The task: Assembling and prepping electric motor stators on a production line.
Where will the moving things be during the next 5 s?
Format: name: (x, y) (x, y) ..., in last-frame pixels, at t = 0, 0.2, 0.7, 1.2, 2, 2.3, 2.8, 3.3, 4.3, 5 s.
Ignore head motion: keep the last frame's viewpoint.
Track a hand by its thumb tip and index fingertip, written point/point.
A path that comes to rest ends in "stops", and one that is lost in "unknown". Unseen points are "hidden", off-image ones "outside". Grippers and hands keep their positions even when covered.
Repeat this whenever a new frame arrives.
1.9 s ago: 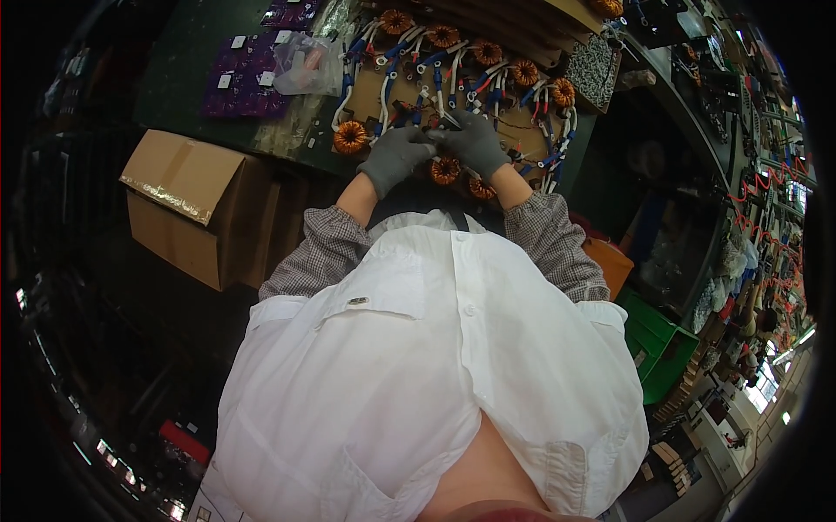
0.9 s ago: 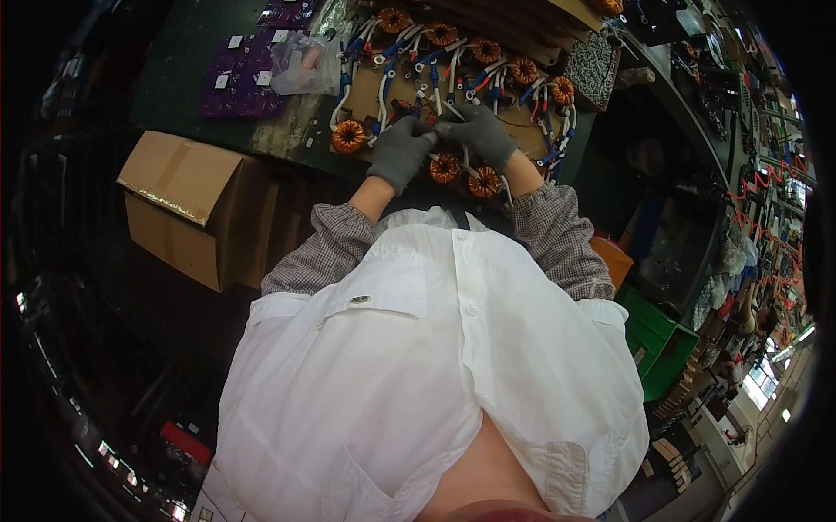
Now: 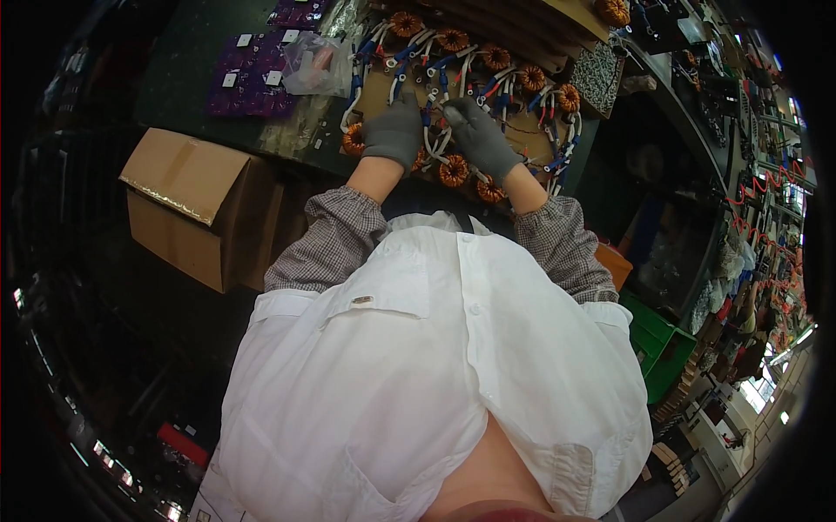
thin metal tweezers: hidden hidden hidden hidden hidden (428, 121) (431, 115) (426, 117) (426, 118) (418, 107)
red and black coil lead: hidden hidden (408, 106) (410, 120) (409, 118) (409, 120) (412, 119) (406, 120) (405, 119) (400, 122)
left hand: (406, 121)/(406, 92) (403, 119)/(401, 88) (405, 117)/(399, 89) (409, 131)/(402, 108) (409, 130)/(396, 115) (408, 132)/(397, 118) (407, 131)/(396, 119) (407, 131)/(397, 118) (398, 127)/(392, 119) (401, 130)/(396, 133)
right hand: (448, 111)/(450, 107) (444, 103)/(447, 100) (426, 105)/(426, 109) (427, 97)/(425, 97) (442, 97)/(446, 92) (419, 126)/(424, 121) (422, 121)/(427, 117) (413, 123)/(418, 120) (412, 122)/(415, 119) (404, 116)/(416, 113)

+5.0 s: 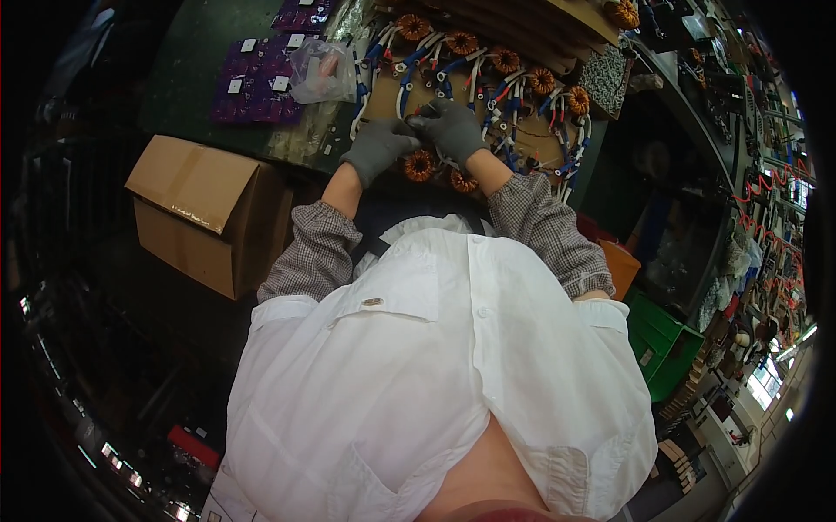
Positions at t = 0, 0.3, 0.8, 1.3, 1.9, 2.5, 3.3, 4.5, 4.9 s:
thin metal tweezers: (428, 111) (433, 103) (433, 101) (431, 102) (449, 85) hidden hidden (430, 55) (431, 56)
red and black coil lead: hidden hidden hidden hidden hidden (393, 51) (409, 62) (421, 45) (421, 43)
left hand: (412, 135)/(406, 137) (410, 129)/(411, 123) (412, 131)/(406, 127) (416, 127)/(407, 122) (412, 122)/(406, 107) (370, 34)/(387, 37) (402, 45)/(419, 42) (412, 51)/(427, 36) (412, 46)/(427, 32)
right hand: (415, 121)/(426, 117) (424, 114)/(424, 114) (423, 111)/(424, 112) (422, 113)/(423, 113) (437, 95)/(440, 94) (404, 73)/(407, 66) (403, 103)/(406, 94) (421, 49)/(431, 53) (419, 51)/(425, 54)

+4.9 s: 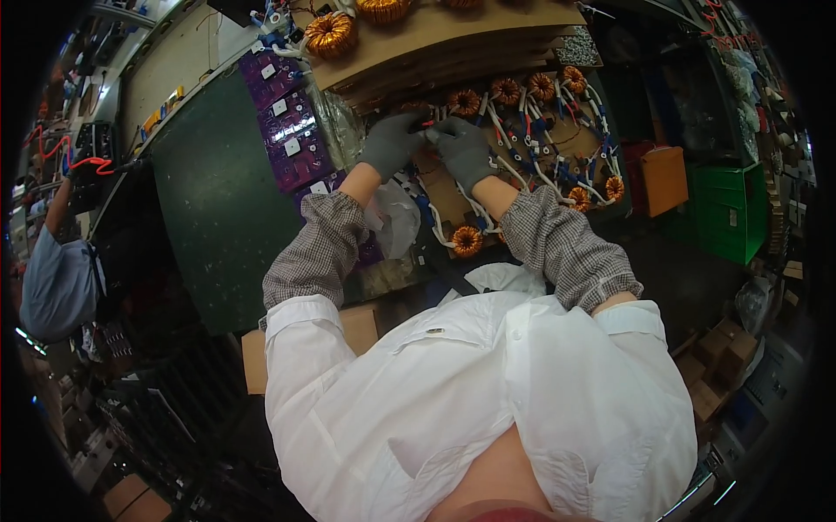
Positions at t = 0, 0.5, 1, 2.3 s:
left hand: (424, 133)/(421, 110) (413, 132)/(410, 125) (419, 133)/(423, 131) (426, 131)/(420, 110)

